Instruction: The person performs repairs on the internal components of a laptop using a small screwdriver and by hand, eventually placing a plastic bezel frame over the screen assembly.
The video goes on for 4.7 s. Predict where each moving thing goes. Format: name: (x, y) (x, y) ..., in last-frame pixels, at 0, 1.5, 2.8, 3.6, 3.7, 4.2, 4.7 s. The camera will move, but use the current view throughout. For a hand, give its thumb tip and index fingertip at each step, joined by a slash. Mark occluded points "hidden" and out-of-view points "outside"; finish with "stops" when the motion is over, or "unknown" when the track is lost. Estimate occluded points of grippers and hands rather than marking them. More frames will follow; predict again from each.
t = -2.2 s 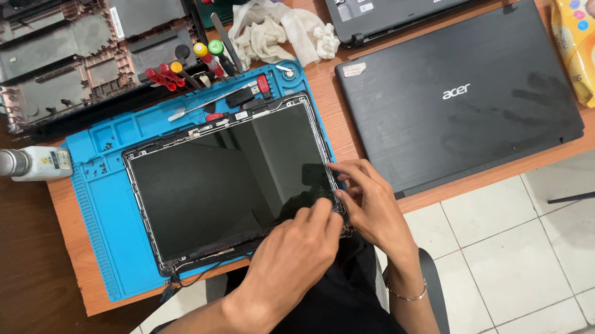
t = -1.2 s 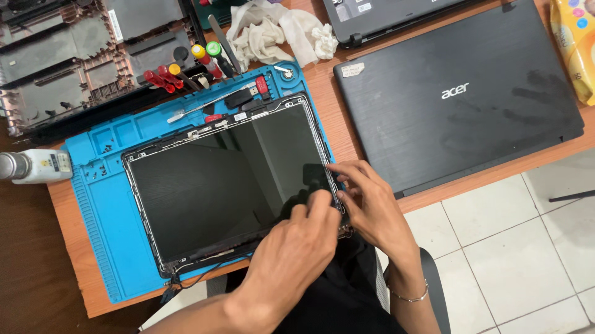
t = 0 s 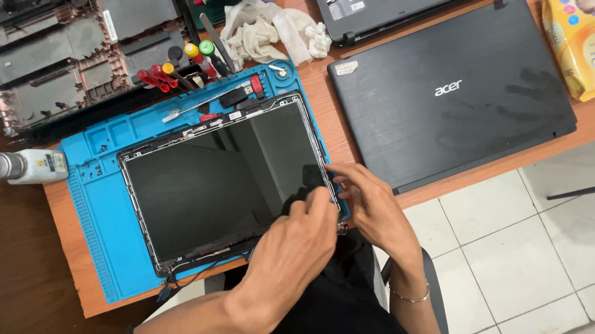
neon green precision screwdriver: hidden (282, 204) (97, 215) (19, 180) (32, 180) (43, 183) (44, 187)
laptop screen assembly: (229, 184) (229, 184) (214, 193) (219, 189) stops
left hand: (315, 226)/(310, 223) (282, 212)/(269, 207) (91, 228)/(114, 229) (14, 176)/(15, 175) (30, 176)/(30, 174) (45, 177)/(41, 177) (34, 184)/(41, 183)
right hand: (353, 193)/(326, 167) (352, 187)/(328, 166) (323, 173)/(322, 143) (109, 176)/(101, 149) (107, 176)/(101, 150) (111, 177)/(107, 153) (111, 178)/(112, 159)

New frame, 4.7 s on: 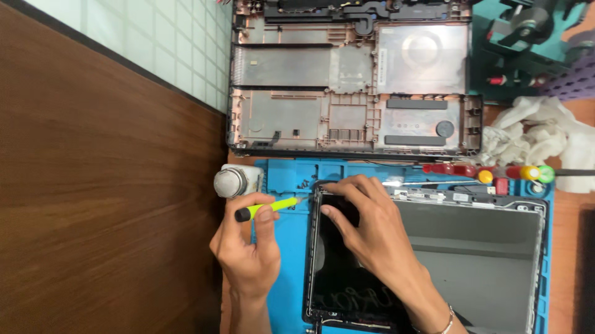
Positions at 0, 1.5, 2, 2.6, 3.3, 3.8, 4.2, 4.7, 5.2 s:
neon green precision screwdriver: (271, 207) outside outside outside outside outside outside stops
left hand: (267, 202)/(266, 198) outside outside outside outside outside outside outside outside
right hand: (324, 211)/(327, 188) (472, 328)/(473, 321) outside outside/(575, 322) outside/(569, 315) stops

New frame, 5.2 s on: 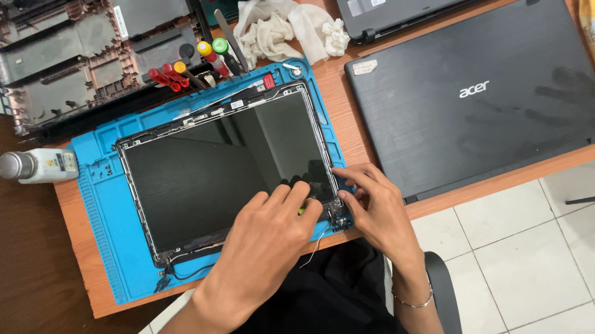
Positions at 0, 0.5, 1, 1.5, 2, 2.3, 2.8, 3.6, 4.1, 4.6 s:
neon green precision screwdriver: (301, 212) (313, 209) hidden hidden hidden (326, 210) hidden hidden hidden hidden
left hand: (293, 231)/(303, 210) (310, 227)/(320, 208) (314, 224)/(320, 210) (328, 224)/(332, 206) (335, 217)/(307, 218) (327, 217)/(301, 216) (318, 216)/(314, 210) (327, 222)/(330, 206) (315, 220)/(311, 209) (320, 215)/(313, 215)

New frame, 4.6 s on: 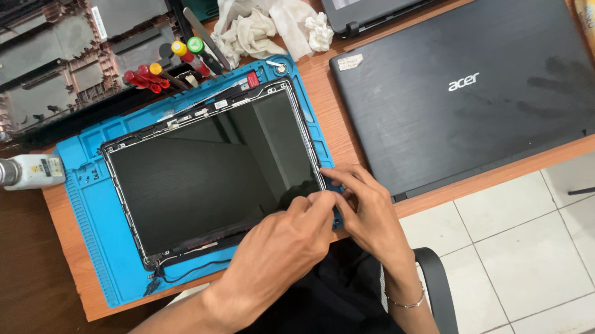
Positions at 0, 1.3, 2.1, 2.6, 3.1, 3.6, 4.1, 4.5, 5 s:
left hand: (309, 214)/(301, 214) (282, 227)/(285, 222) (299, 232)/(297, 224) (307, 227)/(305, 220) (309, 222)/(305, 221) (322, 214)/(322, 208) (320, 216)/(321, 201) (314, 209)/(310, 204) (324, 215)/(321, 204)
right hand: (333, 195)/(324, 168) (331, 203)/(323, 170) (338, 206)/(327, 172) (338, 206)/(327, 174) (340, 207)/(329, 174) (338, 209)/(332, 179) (343, 205)/(335, 178) (341, 206)/(333, 177) (332, 209)/(332, 178)

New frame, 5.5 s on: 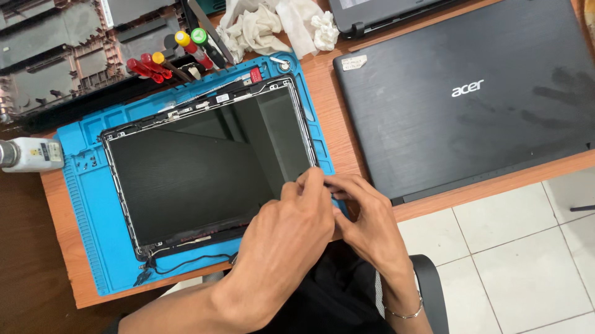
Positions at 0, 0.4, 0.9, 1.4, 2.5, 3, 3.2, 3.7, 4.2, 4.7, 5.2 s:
neon green precision screwdriver: hidden hidden hidden hidden hidden hidden hidden (248, 208) (111, 246) (23, 196) (35, 173)
left hand: (307, 205)/(297, 200) (307, 209)/(298, 200) (304, 214)/(295, 205) (305, 214)/(297, 203) (311, 215)/(305, 215) (302, 214)/(296, 209) (308, 212)/(304, 201) (251, 217)/(242, 214) (132, 239)/(120, 233) (24, 200)/(10, 195) (35, 177)/(24, 173)
right hand: (327, 207)/(323, 175) (322, 204)/(323, 175) (326, 205)/(323, 177) (328, 205)/(324, 177) (325, 206)/(324, 182) (326, 204)/(325, 181) (324, 203)/(324, 183) (320, 200)/(318, 171) (217, 201)/(216, 176) (127, 182)/(126, 159) (126, 168)/(126, 150)

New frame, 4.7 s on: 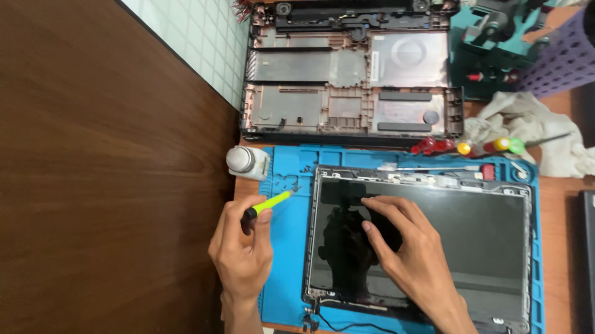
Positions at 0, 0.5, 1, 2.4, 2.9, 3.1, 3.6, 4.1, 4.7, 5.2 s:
neon green precision screwdriver: (270, 203) (275, 179) (282, 180) (284, 202) (289, 205) (291, 205) (330, 238) (427, 308) outside outside
left hand: (268, 207)/(260, 199) (273, 183)/(266, 175) (277, 187)/(270, 177) (255, 200)/(265, 197) (262, 200)/(272, 199) (265, 201)/(274, 199) (321, 239)/(313, 226) (415, 306)/(399, 283) outside outside
right hand: (367, 226)/(369, 200) (351, 203)/(353, 183) (351, 202)/(353, 182) (347, 210)/(353, 204) (344, 215)/(351, 208) (348, 217)/(354, 211) (383, 245)/(394, 239) (489, 314)/(511, 290) outside/(566, 313) outside/(561, 312)

